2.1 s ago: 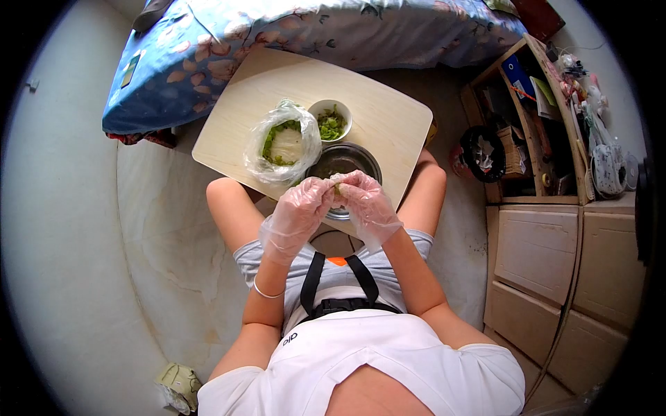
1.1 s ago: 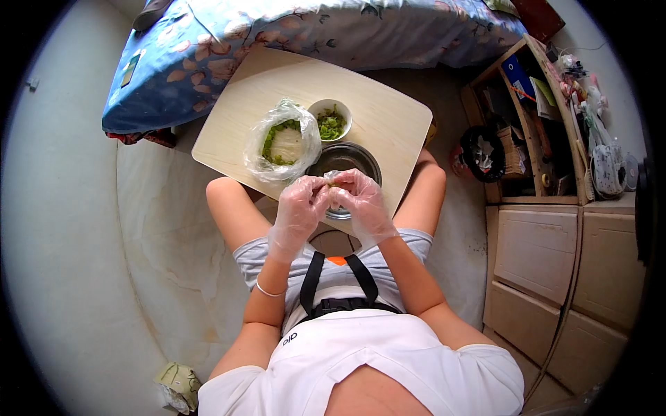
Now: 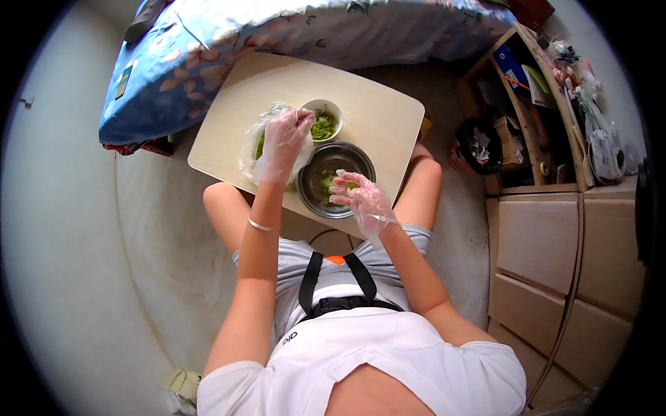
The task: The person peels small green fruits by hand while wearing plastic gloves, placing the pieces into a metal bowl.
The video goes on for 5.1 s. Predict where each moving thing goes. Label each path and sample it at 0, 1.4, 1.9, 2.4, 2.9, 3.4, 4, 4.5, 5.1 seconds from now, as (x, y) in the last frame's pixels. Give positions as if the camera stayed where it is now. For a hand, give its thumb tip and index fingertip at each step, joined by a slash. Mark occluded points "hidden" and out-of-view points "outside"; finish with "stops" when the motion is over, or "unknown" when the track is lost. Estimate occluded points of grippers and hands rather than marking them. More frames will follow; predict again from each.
small green grape: (351, 185) (330, 190) (331, 189) (331, 190) (330, 192) (329, 193) (329, 192) stops
left hand: (311, 118)/(307, 114) (330, 193)/(328, 184) (327, 195)/(328, 183) (328, 189)/(326, 181) (331, 192)/(331, 180) (324, 195)/(331, 193) (326, 195)/(333, 191) (327, 192)/(330, 193) (322, 186)/(332, 191)
right hand: (349, 189)/(342, 174) (335, 190)/(327, 184) (335, 192)/(326, 183) (334, 188)/(326, 178) (337, 191)/(329, 183) (335, 195)/(327, 189) (333, 194)/(326, 189) (335, 193)/(331, 187) (338, 191)/(331, 184)

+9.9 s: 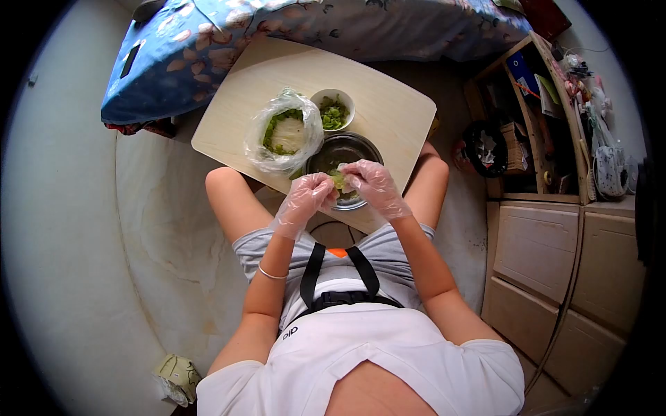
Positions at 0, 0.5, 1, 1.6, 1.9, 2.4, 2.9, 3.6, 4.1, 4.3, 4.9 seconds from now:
left hand: (332, 181)/(336, 188) (332, 179)/(336, 181) (332, 182)/(333, 180) (333, 179)/(331, 176) (323, 177)/(319, 180) (334, 180)/(330, 184) (289, 152)/(289, 152) (297, 135)/(296, 131) (327, 169)/(330, 164) (329, 168)/(333, 164) (332, 176)/(334, 170)
right hand: (347, 178)/(342, 172) (343, 181)/(342, 176) (342, 183)/(341, 178) (366, 167)/(358, 163) (372, 147)/(360, 140) (329, 104)/(327, 98) (349, 124)/(344, 122) (344, 180)/(343, 168) (332, 177)/(330, 164) (334, 175)/(332, 163) (337, 178)/(335, 166)

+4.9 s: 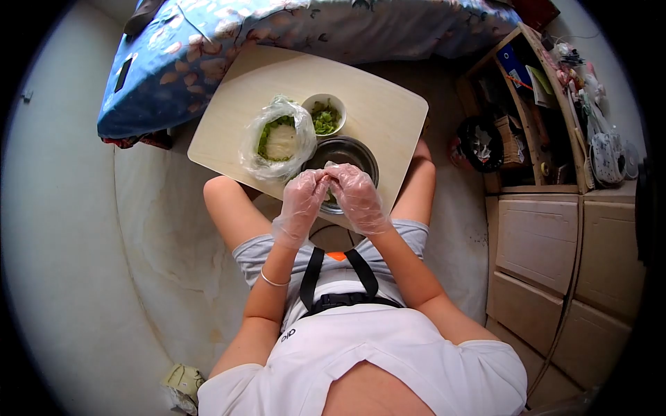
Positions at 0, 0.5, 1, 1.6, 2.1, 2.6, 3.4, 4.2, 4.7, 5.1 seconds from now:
small green grape: hidden hidden hidden (340, 169) (346, 185) (343, 185) (343, 187) (341, 184) (350, 174) (348, 176)
left hand: (326, 180)/(327, 175) (328, 180)/(325, 176) (325, 179)/(322, 174) (307, 144)/(313, 145) (321, 109)/(316, 106) (320, 110)/(319, 104) (324, 108)/(323, 103) (262, 148)/(306, 167) (338, 175)/(338, 167) (342, 182)/(341, 173)
right hand: (330, 182)/(327, 171) (329, 182)/(326, 173) (327, 184)/(323, 174) (347, 171)/(340, 159) (350, 187)/(343, 177) (347, 186)/(341, 177) (347, 188)/(341, 180) (347, 183)/(340, 177) (356, 181)/(353, 166) (349, 188)/(352, 169)

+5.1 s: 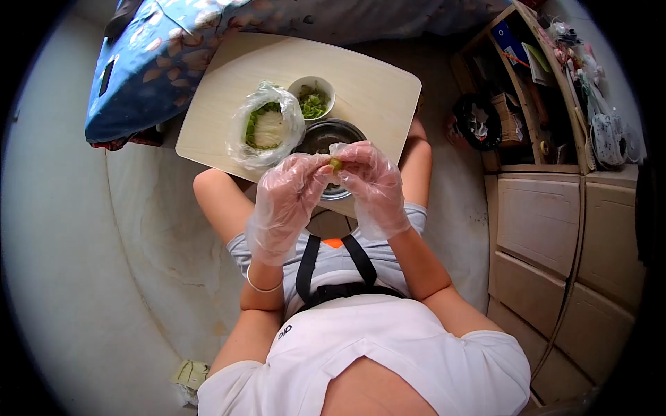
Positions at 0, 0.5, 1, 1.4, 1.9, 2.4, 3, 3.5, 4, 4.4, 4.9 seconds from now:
right hand: (338, 175)/(340, 156) (336, 172)/(345, 166) (337, 173)/(341, 167) (333, 174)/(332, 165) (348, 162)/(338, 152) (343, 168)/(338, 153) (340, 175)/(339, 165) (342, 170)/(336, 156) (352, 162)/(338, 148) (338, 172)/(339, 157) (335, 177)/(337, 161)

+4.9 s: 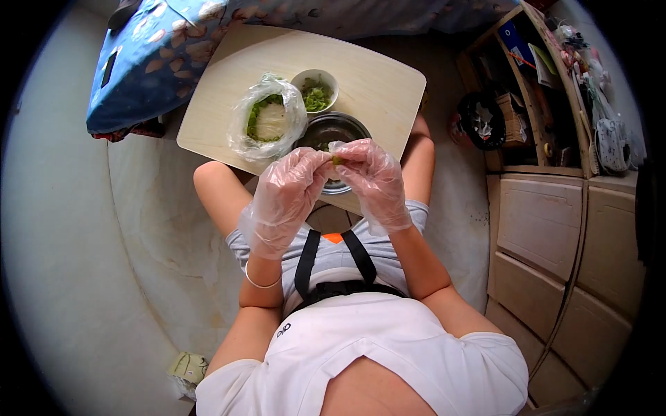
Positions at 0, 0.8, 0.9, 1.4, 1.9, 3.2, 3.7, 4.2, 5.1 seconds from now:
left hand: (328, 167)/(328, 159) (322, 164)/(319, 157) (322, 164)/(319, 156) (318, 162)/(322, 160) (292, 84)/(296, 78) (336, 171)/(337, 156) (335, 174)/(337, 160) stops
right hand: (337, 170)/(339, 154) (345, 161)/(332, 147) (343, 158)/(330, 146) (346, 160)/(335, 149) (354, 160)/(341, 150) (347, 167)/(346, 155) (343, 179)/(351, 164) (339, 180)/(347, 167) (344, 174)/(346, 148)

